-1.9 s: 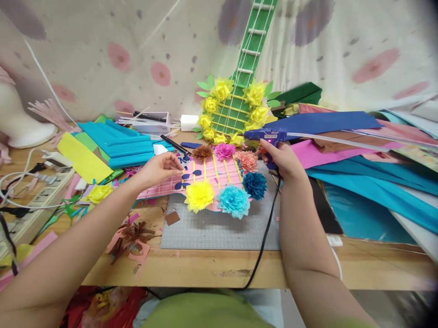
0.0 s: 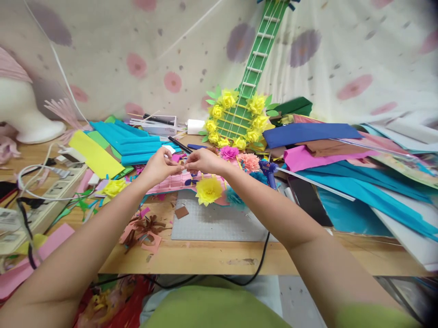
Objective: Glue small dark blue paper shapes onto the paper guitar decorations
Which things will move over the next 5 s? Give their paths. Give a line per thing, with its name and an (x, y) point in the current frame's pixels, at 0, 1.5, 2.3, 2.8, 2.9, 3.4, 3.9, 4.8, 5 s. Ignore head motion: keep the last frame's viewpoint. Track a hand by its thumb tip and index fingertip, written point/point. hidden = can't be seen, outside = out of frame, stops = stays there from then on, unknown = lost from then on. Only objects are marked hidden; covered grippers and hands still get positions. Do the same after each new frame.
blue hot glue gun: (268, 170) (268, 170) (268, 170) (268, 170) (270, 170) (269, 168) (270, 169) (287, 157) (294, 153)
left hand: (188, 169)/(171, 157) (191, 166)/(187, 166) (171, 158)/(166, 169) (186, 161)/(178, 170) (190, 164)/(184, 170) (196, 175)/(195, 175) (198, 171)/(194, 168) (207, 172)/(199, 169) (200, 164)/(196, 163)
right hand: (185, 168)/(186, 171) (185, 165)/(190, 168) (257, 179)/(273, 191) (266, 182)/(275, 182) (265, 179)/(269, 174) (260, 175)/(264, 173) (261, 175)/(264, 173) unknown

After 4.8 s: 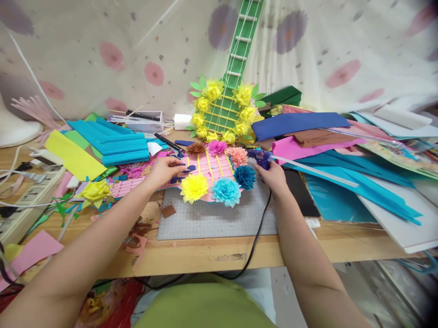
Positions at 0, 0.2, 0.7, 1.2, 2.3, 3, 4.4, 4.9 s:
blue hot glue gun: (271, 150) (277, 145) (213, 132) (194, 139) (215, 141) (197, 144) (202, 150) (202, 150)
pink paper guitar with flowers: (211, 169) (211, 169) (211, 169) (211, 169) (203, 174) (210, 170) stops
small dark blue paper leaf: (185, 168) (180, 163) (178, 156) (178, 155) (134, 172) (177, 153) (183, 155) (183, 155)
left hand: (192, 170)/(184, 167) (184, 161)/(181, 161) (176, 153)/(180, 149) (175, 152)/(177, 153) (139, 172)/(133, 170) (178, 152)/(173, 151) (181, 154)/(180, 154) (182, 154)/(181, 154)

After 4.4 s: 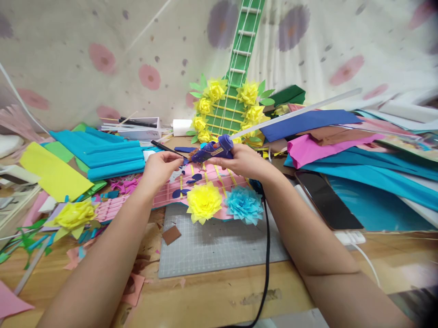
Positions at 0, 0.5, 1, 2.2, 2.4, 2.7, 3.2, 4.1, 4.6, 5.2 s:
blue hot glue gun: (216, 150) (216, 151) (216, 149) (258, 125) (258, 125) (260, 124) (264, 122) (259, 125) (258, 124) (263, 123)
small dark blue paper leaf: (185, 161) (186, 162) (187, 162) (183, 170) stops
left hand: (184, 160)/(183, 161) (185, 160)/(183, 161) (186, 162)/(184, 162) (180, 167)/(183, 168) (181, 167)/(183, 168) (182, 167)/(183, 169) (182, 168)/(183, 171) (188, 158)/(185, 173) (187, 158)/(187, 169) (182, 173)/(186, 172)
right hand: (208, 161)/(209, 158) (209, 161)/(208, 158) (209, 160)/(214, 160) (243, 133)/(257, 146) (243, 132)/(256, 145) (245, 132)/(257, 145) (249, 128)/(260, 144) (246, 130)/(256, 142) (246, 130)/(256, 143) (248, 127)/(258, 140)

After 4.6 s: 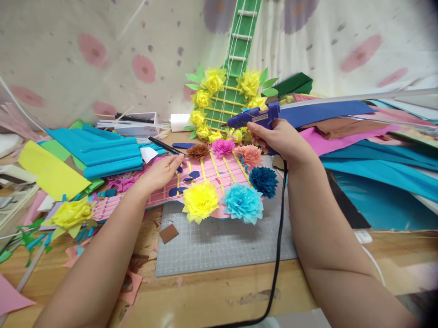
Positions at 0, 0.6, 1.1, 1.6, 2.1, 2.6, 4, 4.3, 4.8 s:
blue hot glue gun: (258, 118) (263, 116) (262, 117) (256, 127) (248, 131) (248, 131) (213, 142) (212, 141) (216, 139)
small dark blue paper leaf: (179, 169) (179, 168) (179, 168) hidden hidden hidden hidden hidden (188, 153)
small dark blue paper leaf: hidden hidden hidden hidden (188, 178) (187, 176) (200, 172) (199, 170) (171, 165)
left hand: (183, 155)/(184, 166) (179, 171)/(184, 170) (179, 172)/(184, 171) (186, 171)/(184, 170) (188, 177)/(189, 176) (187, 175)/(189, 173) (204, 168)/(194, 163) (198, 167)/(189, 161) (173, 161)/(173, 154)
right hand: (245, 124)/(256, 138) (247, 122)/(258, 135) (248, 123)/(257, 136) (243, 133)/(259, 143) (236, 140)/(253, 146) (235, 139)/(252, 146) (205, 169)/(204, 150) (207, 168)/(205, 152) (210, 165)/(210, 150)

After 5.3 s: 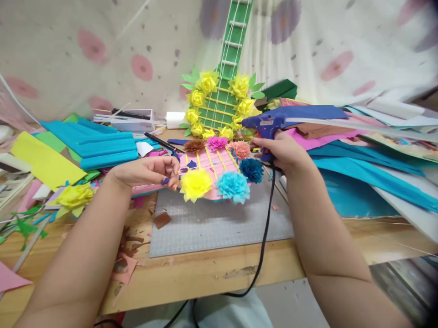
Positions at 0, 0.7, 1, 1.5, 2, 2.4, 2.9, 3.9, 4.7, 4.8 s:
blue hot glue gun: (267, 124) (266, 104) (210, 127) (215, 127) (209, 132) (207, 134) (220, 135) (209, 142) (239, 120) (246, 117)
pink paper guitar with flowers: (212, 167) (213, 150) stops
small dark blue paper leaf: (166, 180) (172, 149) (171, 150) (182, 149) (194, 150) (194, 156) (177, 153) (179, 153) (175, 151) (172, 151)
left hand: (175, 184)/(177, 175) (174, 152)/(177, 146) (172, 151)/(172, 148) (181, 151)/(176, 147) (191, 154)/(189, 151) (198, 159)/(192, 155) (179, 154)/(176, 153) (181, 154)/(177, 154) (176, 152)/(171, 151) (174, 151)/(169, 149)
right hand: (249, 140)/(252, 133) (242, 118)/(246, 111) (202, 140)/(207, 140) (195, 148)/(204, 135) (193, 154)/(200, 141) (194, 158)/(201, 146) (211, 146)/(221, 151) (202, 152)/(207, 152) (227, 126)/(238, 140) (234, 121)/(244, 136)

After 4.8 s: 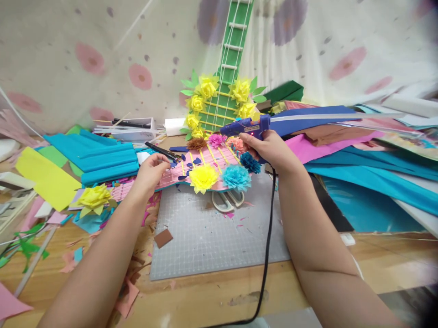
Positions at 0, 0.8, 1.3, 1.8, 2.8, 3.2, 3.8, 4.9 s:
blue hot glue gun: (250, 128) (261, 123) stops
small dark blue paper leaf: (173, 165) (184, 161) (179, 158) (180, 159) (179, 160) (179, 159) (180, 156) (182, 157)
left hand: (175, 165)/(170, 163) (184, 160)/(181, 161) (181, 156)/(180, 154) (177, 159)/(177, 162) (181, 159)/(180, 161) (181, 160)/(179, 161) (185, 160)/(179, 152) (186, 160)/(182, 147)
right hand: (237, 134)/(248, 149) (249, 125)/(254, 142) stops

